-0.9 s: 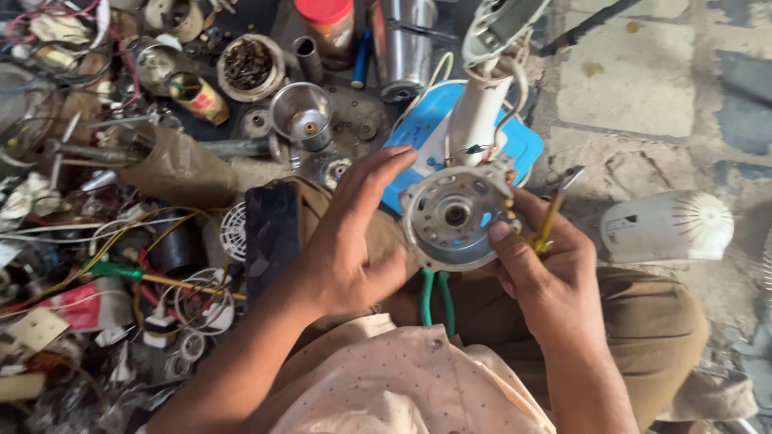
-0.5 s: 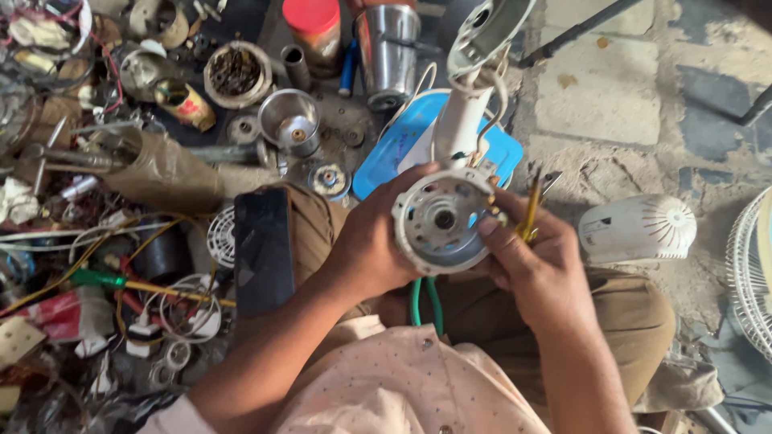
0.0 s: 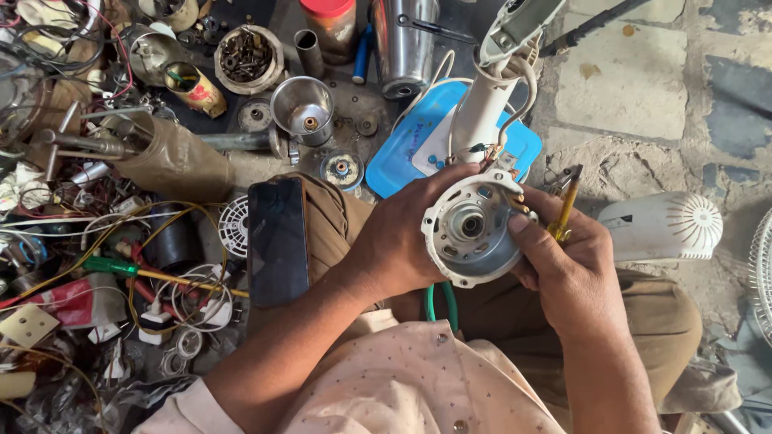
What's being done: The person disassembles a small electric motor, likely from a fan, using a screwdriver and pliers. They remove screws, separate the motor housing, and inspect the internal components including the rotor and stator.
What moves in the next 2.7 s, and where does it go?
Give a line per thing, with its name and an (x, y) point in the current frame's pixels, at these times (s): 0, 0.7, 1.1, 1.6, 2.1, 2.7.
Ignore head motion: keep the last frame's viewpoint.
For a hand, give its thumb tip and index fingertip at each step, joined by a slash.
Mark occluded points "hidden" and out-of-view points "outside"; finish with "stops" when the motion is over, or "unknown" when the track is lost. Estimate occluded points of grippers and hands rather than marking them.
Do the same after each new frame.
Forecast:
round metal motor housing cover: (474, 228) (458, 209) (451, 216) (450, 222) (462, 231) (457, 231)
small yellow screwdriver: (566, 210) (509, 237) (501, 240) (477, 226) (506, 237) (497, 237)
left hand: (478, 265)/(470, 166) (464, 230)/(437, 150) (460, 242)/(439, 160) (459, 255)/(440, 167) (466, 255)/(455, 174) (458, 260)/(446, 179)
right hand: (518, 219)/(507, 196) (511, 252)/(500, 206) (502, 255)/(492, 209) (486, 254)/(472, 205) (518, 258)/(495, 213) (513, 257)/(490, 213)

